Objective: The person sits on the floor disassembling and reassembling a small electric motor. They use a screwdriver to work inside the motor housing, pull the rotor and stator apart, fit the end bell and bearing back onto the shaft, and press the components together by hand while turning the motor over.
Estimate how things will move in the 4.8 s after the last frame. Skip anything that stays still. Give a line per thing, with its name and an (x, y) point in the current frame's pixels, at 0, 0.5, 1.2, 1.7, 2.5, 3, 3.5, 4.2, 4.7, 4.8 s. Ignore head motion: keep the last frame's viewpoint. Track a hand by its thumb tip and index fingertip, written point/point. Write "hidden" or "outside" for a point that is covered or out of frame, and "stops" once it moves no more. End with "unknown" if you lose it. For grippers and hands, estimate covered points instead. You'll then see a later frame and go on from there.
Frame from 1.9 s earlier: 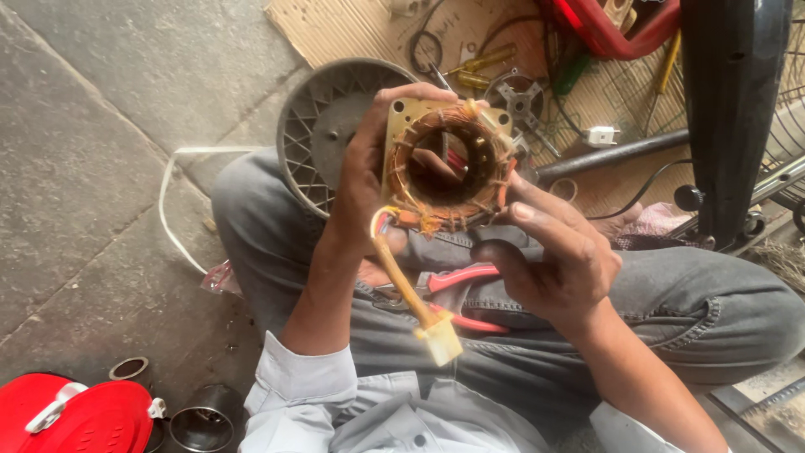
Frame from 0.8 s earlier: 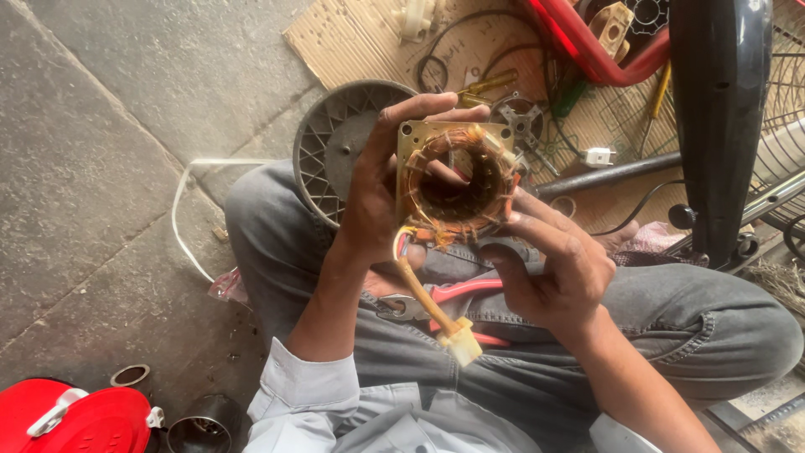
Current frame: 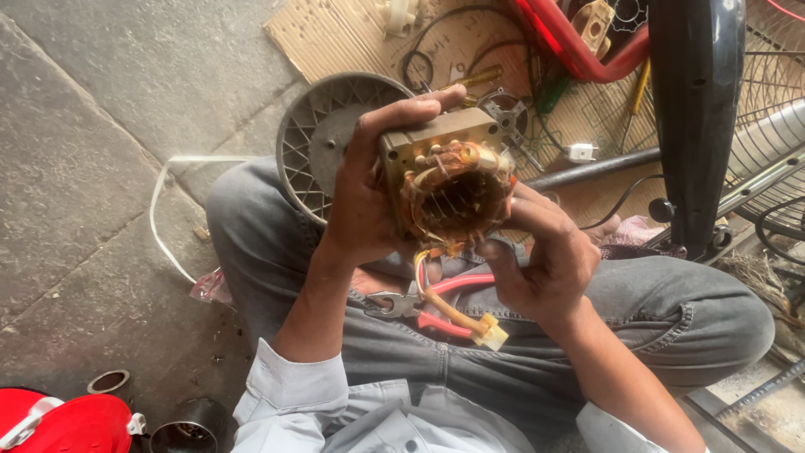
copper-wound motor stator: (448, 179) (449, 181) (430, 174) (506, 208) outside outside (775, 173) (629, 150) (558, 156) (558, 156)
silver motor end bell: (503, 116) (503, 116) (503, 116) (503, 116) (503, 116) (503, 116) (505, 115) (509, 114) (259, 118) (271, 111)
left hand: (462, 250)/(425, 120) (458, 256)/(425, 121) (464, 220)/(410, 118) (502, 263)/(508, 177) (490, 232)/(521, 182) (519, 203)/(531, 143) (530, 171)/(530, 112) (504, 132)/(519, 99) (124, 127)/(210, 58) (111, 130)/(221, 72)
right hand: (482, 237)/(509, 201) (483, 232)/(507, 199) outside/(767, 129) (537, 296)/(523, 154) outside/(801, 183) outside/(791, 173) (779, 211)/(788, 150) (596, 159)/(661, 129) (531, 169)/(584, 137) (530, 166)/(581, 135)

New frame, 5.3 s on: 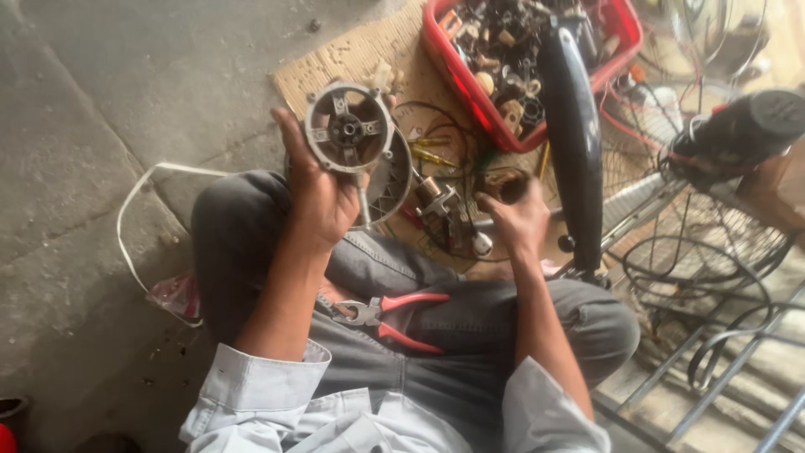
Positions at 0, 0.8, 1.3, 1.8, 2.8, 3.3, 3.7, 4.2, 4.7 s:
copper-wound motor stator: (507, 186) (401, 145) (402, 139) (412, 139) (215, 148) (199, 141) (199, 127) (219, 135) (218, 127)
silver motor end bell: (348, 128) (382, 123) (386, 121) (398, 120) (234, 117) (209, 115) (240, 116) (272, 120) (252, 107)
left hand: (268, 100)/(359, 88) (333, 115)/(355, 84) (329, 108)/(371, 88) (339, 111)/(381, 93) (182, 153)/(215, 95) (162, 146)/(198, 90) (165, 140)/(191, 80) (192, 152)/(228, 105) (178, 147)/(227, 83)
right hand: (481, 193)/(515, 173) (364, 180)/(431, 104) (367, 181)/(427, 101) (376, 180)/(439, 102) (427, 286)/(421, 275) (454, 122)/(452, 112) (432, 122)/(434, 119) (462, 140)/(474, 134) (434, 131)/(437, 124)

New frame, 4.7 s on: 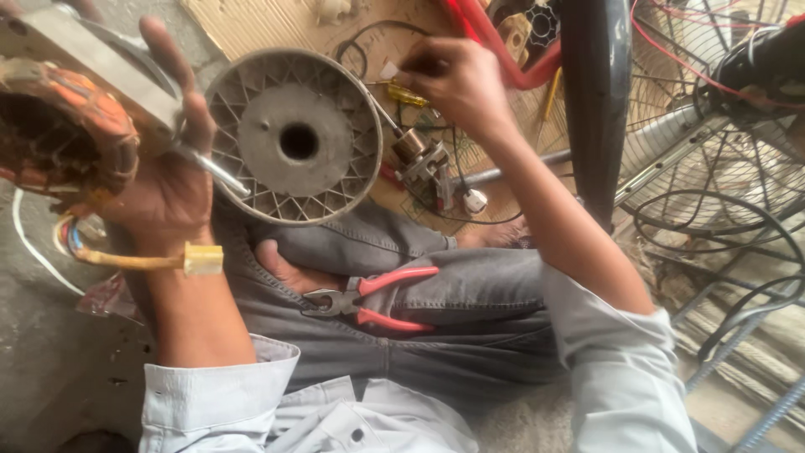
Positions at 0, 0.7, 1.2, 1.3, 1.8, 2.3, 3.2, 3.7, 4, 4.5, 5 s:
copper-wound motor stator: (69, 113) (70, 111) (74, 111) (75, 106) (75, 103) (89, 104) (113, 95) (125, 92) (117, 94) (130, 95) (134, 106)
silver motor end bell: (138, 60) (153, 62) (154, 60) (152, 53) (163, 55) (179, 71) (188, 73) (194, 54) (159, 38) (49, 39) (63, 52)
rotor with steel shaft: (410, 146) (410, 146) (410, 146) (410, 146) (416, 137) (425, 133) (459, 140) (454, 133) (454, 132) (489, 86) (489, 117)
left hand: (9, 155)/(66, 39) outside/(26, 41) outside/(41, 51) outside/(46, 48) outside/(63, 52) outside/(64, 42) outside/(77, 63) (5, 117)/(88, 49) outside/(91, 69) outside/(75, 35) (4, 137)/(67, 59)
right hand: (400, 75)/(404, 64) (339, 51)/(338, 54) (340, 59)/(339, 58) (350, 71)/(346, 58) (349, 69)/(345, 60) (358, 64)/(366, 45) (466, 69)/(481, 72) (445, 146)/(452, 128) (433, 146)/(472, 104) (452, 115)/(481, 70) (513, 116)/(472, 89)

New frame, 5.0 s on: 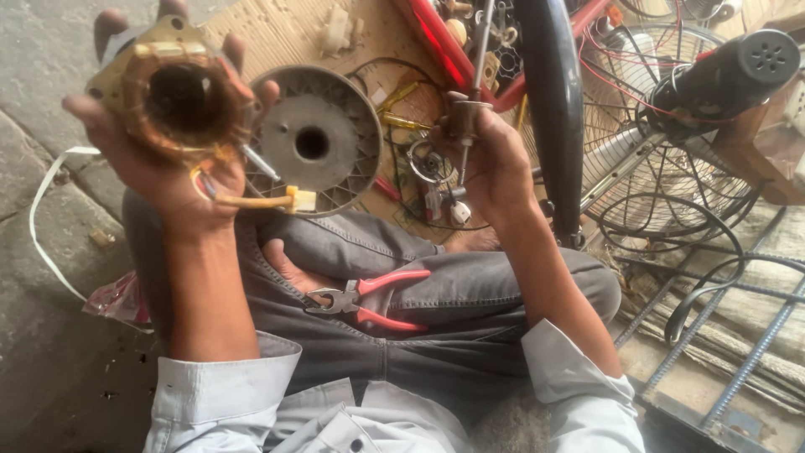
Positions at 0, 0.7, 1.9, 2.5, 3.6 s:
copper-wound motor stator: (176, 93) (223, 98) (271, 99) (259, 95) (255, 90)
silver motor end bell: (126, 44) (152, 41) (206, 66) (198, 69) (186, 61)
rotor with steel shaft: (469, 121) (506, 154) (343, 146) (293, 119) (284, 117)
left hand: (68, 110)/(126, 51) (123, 114)/(132, 6) (217, 118)/(195, 5) (203, 117)/(206, 21) (183, 116)/(196, 21)
right hand: (490, 113)/(455, 97) (484, 174)/(534, 137) (343, 185)/(337, 133) (281, 158)/(265, 124) (284, 130)/(341, 156)

